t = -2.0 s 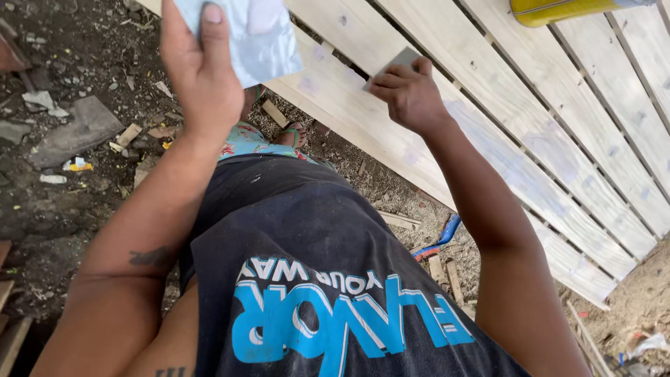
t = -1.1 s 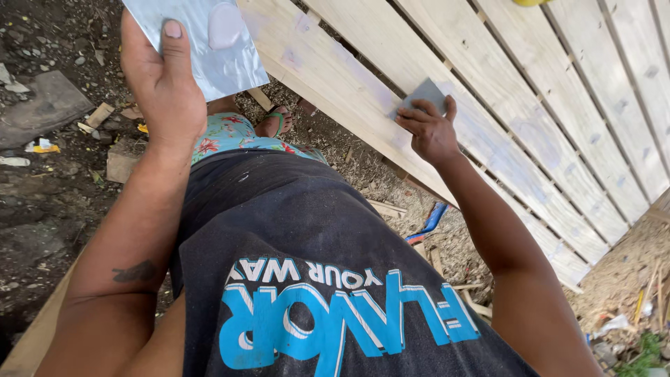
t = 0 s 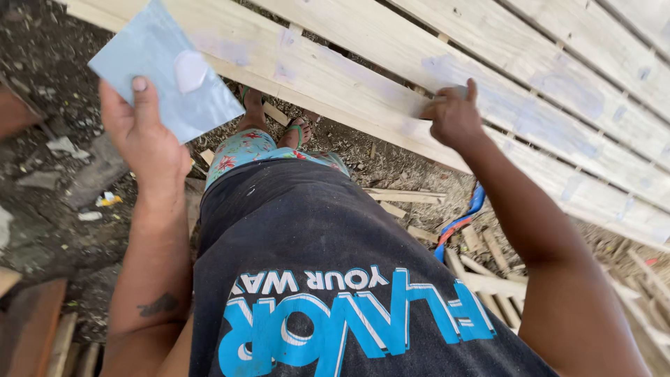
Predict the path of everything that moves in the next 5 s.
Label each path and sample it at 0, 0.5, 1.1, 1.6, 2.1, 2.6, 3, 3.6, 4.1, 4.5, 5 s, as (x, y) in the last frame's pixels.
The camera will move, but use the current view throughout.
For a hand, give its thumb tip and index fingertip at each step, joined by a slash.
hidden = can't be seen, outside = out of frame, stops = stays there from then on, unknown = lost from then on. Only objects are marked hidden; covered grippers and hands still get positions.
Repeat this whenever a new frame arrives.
large metal scraper plate with putty: (167, 71) (106, 70) outside outside outside outside outside outside outside outside outside
small dark metal scraper: (440, 103) (388, 70) (310, 30) outside outside outside outside outside outside outside outside
left hand: (137, 83)/(130, 61) (74, 76)/(65, 51) outside outside outside outside outside outside outside outside outside
right hand: (440, 110)/(419, 113) (383, 53)/(384, 51) (301, 12)/(295, 2) outside outside outside outside outside outside outside outside

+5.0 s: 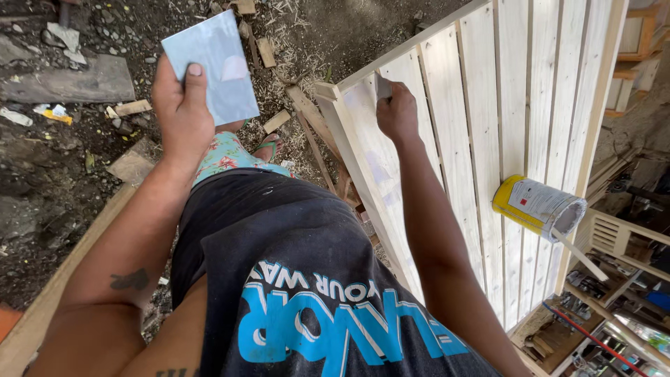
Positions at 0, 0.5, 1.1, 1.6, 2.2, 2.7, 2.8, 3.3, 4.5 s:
large metal scraper plate with putty: (211, 69) (223, 58) (216, 67) (214, 105) (414, 142) (353, 85) (339, 62) outside outside
small dark metal scraper: (383, 88) (365, 103) (371, 115) (369, 116) (477, 168) (408, 110) (389, 79) (361, 63) (455, 28)
left hand: (195, 65)/(198, 50) (208, 45)/(212, 30) (200, 56)/(202, 39) (201, 99)/(201, 83) (396, 146)/(398, 120) (328, 76)/(328, 55) (313, 40)/(314, 26) outside outside
right hand: (387, 100)/(384, 87) (370, 115)/(365, 99) (389, 124)/(361, 118) (380, 117)/(363, 114) (463, 183)/(489, 153) (409, 112)/(404, 92) (403, 86)/(395, 67) (358, 52)/(352, 49) (454, 58)/(444, 27)

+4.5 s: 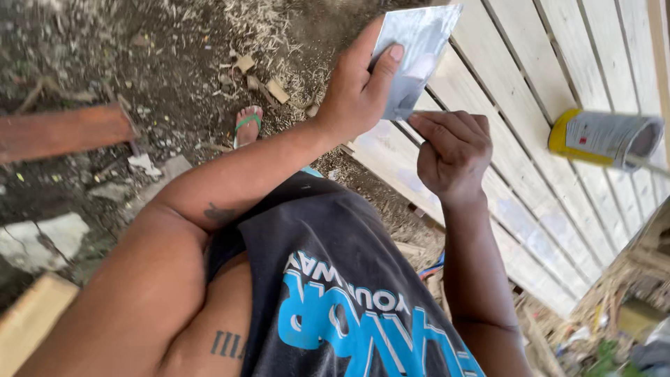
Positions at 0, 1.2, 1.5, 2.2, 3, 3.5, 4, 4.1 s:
large metal scraper plate with putty: (412, 58) (243, 124) (240, 111) (244, 102) (330, 128) (402, 154) (476, 180) (496, 187)
small dark metal scraper: (427, 114) (386, 116) (401, 87) (392, 105) (416, 133) (506, 185) (510, 200) (523, 187)
left hand: (394, 49)/(396, 11) (224, 123)/(217, 107) (222, 109)/(217, 95) (225, 101)/(220, 84) (318, 133)/(311, 110) unknown
right hand: (436, 135)/(417, 120) (402, 117)/(389, 110) (406, 97)/(400, 81) (396, 108)/(389, 100) (422, 136)/(413, 124) (508, 192)/(521, 171) (520, 192)/(519, 181) (553, 159)/(529, 167)

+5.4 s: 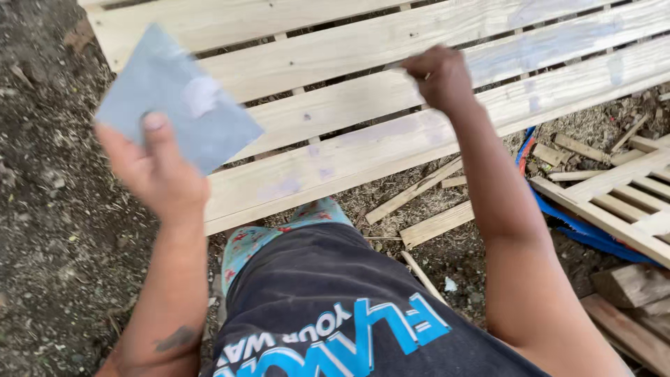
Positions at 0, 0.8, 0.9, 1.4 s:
large metal scraper plate with putty: (176, 105) (154, 213) (154, 208) (144, 216)
small dark metal scraper: (417, 71) (417, 46) (417, 45) (417, 39)
left hand: (159, 124)/(141, 103) (132, 224)/(118, 219) (133, 220)/(120, 211) (122, 231)/(110, 208)
right hand: (403, 69)/(396, 70) (422, 34)/(427, 36) (386, 39)/(388, 40) (441, 43)/(422, 45)

